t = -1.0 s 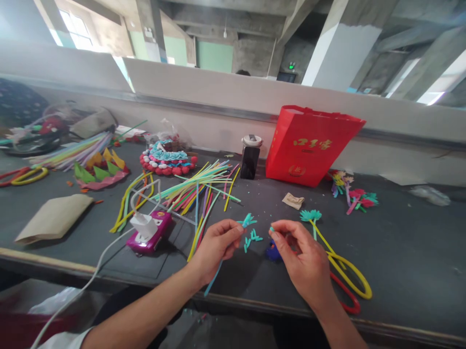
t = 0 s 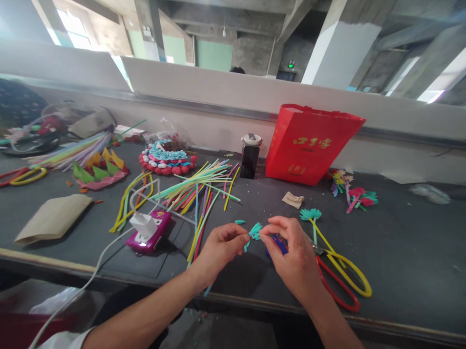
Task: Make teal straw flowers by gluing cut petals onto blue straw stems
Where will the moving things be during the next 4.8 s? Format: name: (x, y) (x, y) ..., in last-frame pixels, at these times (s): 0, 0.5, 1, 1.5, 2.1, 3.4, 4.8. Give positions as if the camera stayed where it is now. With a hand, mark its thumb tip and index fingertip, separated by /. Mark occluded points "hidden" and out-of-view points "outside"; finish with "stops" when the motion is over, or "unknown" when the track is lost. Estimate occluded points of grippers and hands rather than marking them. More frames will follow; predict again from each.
teal straw flower on blue stem: (235, 253) (236, 253) (236, 253) (235, 254) (234, 253) (234, 253) (223, 244)
left hand: (253, 236)/(249, 243) (255, 237)/(251, 244) (255, 240)/(253, 243) (254, 241)/(252, 243) (251, 236)/(248, 242) (252, 238)/(250, 241) (237, 224)/(235, 230)
right hand: (266, 233)/(269, 225) (265, 234)/(268, 228) (265, 234)/(270, 229) (264, 235)/(269, 233) (266, 236)/(265, 228) (263, 234)/(262, 238) (258, 235)/(255, 238)

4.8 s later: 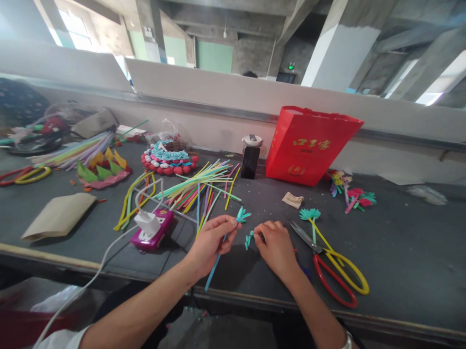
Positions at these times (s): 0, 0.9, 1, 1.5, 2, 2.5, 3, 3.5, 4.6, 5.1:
teal straw flower on blue stem: (225, 241) (231, 242) (232, 242) (233, 243) (234, 246) (229, 243) (226, 243) (226, 243) (236, 251) (238, 252)
small teal cut petal: hidden (263, 224) (265, 225) (274, 228) (242, 264) hidden hidden hidden (260, 234) (260, 233)
left hand: (239, 222)/(237, 228) (244, 221)/(245, 228) (245, 221)/(246, 228) (247, 223)/(247, 230) (250, 226)/(249, 233) (243, 222)/(243, 227) (241, 222)/(241, 227) (241, 222)/(239, 227) (253, 232)/(251, 239) (255, 234)/(253, 239)
right hand: (258, 234)/(256, 236) (264, 225)/(261, 224) (265, 225)/(264, 225) (272, 229)/(275, 230) (271, 228)/(268, 226) (251, 243)/(250, 245) (257, 238)/(255, 243) (245, 236)/(241, 237) (267, 230)/(268, 224) (268, 230)/(268, 225)

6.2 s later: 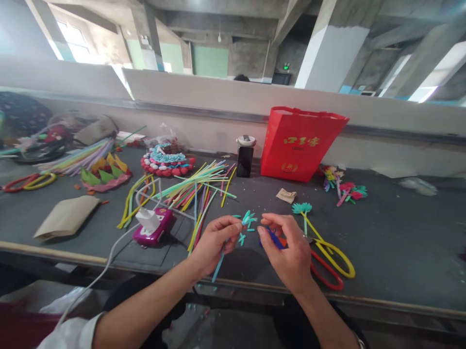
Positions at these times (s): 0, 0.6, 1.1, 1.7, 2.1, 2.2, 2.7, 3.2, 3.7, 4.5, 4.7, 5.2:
teal straw flower on blue stem: (229, 242) outside outside outside outside outside outside outside outside outside outside outside
left hand: (243, 226)/(241, 231) (235, 330)/(233, 327) outside outside outside outside outside/(226, 335) outside/(233, 324) (217, 340)/(216, 342) (204, 327)/(202, 322) (209, 326)/(215, 294) (225, 319)/(223, 322)
right hand: (264, 231)/(264, 220) (268, 344)/(269, 331) outside outside/(258, 345) outside outside outside outside outside (241, 336)/(227, 346) (241, 334)/(227, 344) (242, 327)/(228, 340)

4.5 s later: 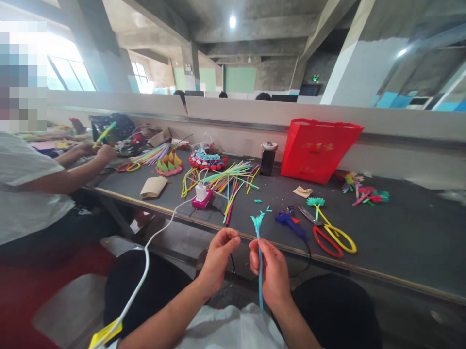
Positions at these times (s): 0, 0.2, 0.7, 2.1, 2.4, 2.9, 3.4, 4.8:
teal straw flower on blue stem: (260, 254) (260, 256) (260, 255) (257, 258) (254, 263) (246, 234) (243, 229) (237, 248)
left hand: (238, 237)/(237, 238) (242, 233)/(244, 225) (251, 231)/(249, 238) (263, 241)/(262, 247) (260, 240)/(260, 248) (251, 227)/(248, 235) (246, 228)/(245, 234) (247, 231)/(246, 233)
right hand: (259, 240)/(251, 248) (259, 241)/(251, 248) (260, 240)/(251, 248) (264, 242)/(261, 241) (268, 241)/(265, 246) (231, 264)/(229, 258) (198, 275)/(201, 270) (259, 263)/(257, 262)

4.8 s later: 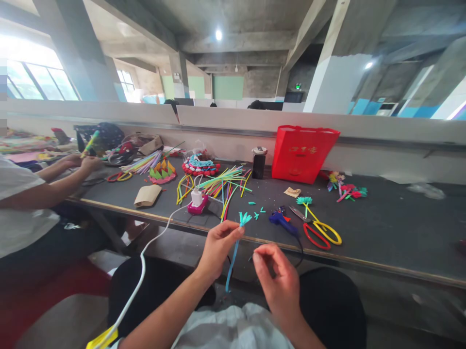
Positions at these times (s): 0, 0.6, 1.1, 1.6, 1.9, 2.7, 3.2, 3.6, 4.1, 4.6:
teal straw flower on blue stem: (236, 247) (237, 258) (243, 258) (241, 261) (239, 260) (240, 259) (240, 260) (242, 264) (276, 241) (253, 247)
left hand: (244, 230)/(243, 233) (250, 244)/(245, 244) (255, 249)/(249, 250) (252, 245)/(248, 248) (248, 241)/(247, 245) (248, 241)/(247, 247) (247, 240)/(250, 243) (251, 246)/(253, 256) (241, 271)/(239, 281) (237, 245)/(229, 250)
right hand: (257, 258)/(255, 258) (257, 251)/(257, 247) (255, 248)/(253, 247) (266, 250)/(265, 259) (279, 254)/(278, 272) (263, 255)/(263, 269) (267, 256)/(266, 266) (252, 243)/(251, 250) (289, 222)/(286, 226) (264, 226)/(260, 230)

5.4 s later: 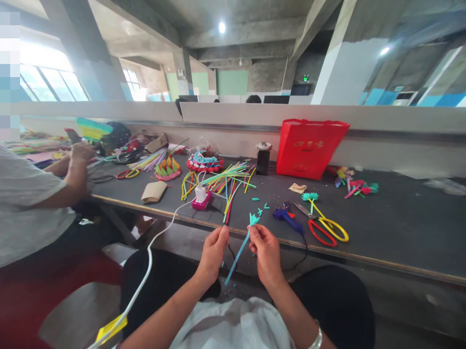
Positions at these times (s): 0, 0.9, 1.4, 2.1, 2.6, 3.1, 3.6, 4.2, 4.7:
teal straw flower on blue stem: (244, 244) (257, 248) (254, 251) (257, 251) (258, 245) (259, 238) (250, 214) (245, 204) (247, 202)
left hand: (230, 227)/(227, 244) (215, 231)/(212, 252) (191, 210)/(192, 205) (204, 255)/(205, 267) (215, 289)/(217, 283) (238, 245)/(241, 246) (258, 201)/(257, 206) (250, 192)/(250, 197) (252, 191)/(252, 197)
right hand: (252, 226)/(250, 231) (264, 234)/(262, 237) (260, 239)/(259, 240) (263, 238)/(262, 241) unknown

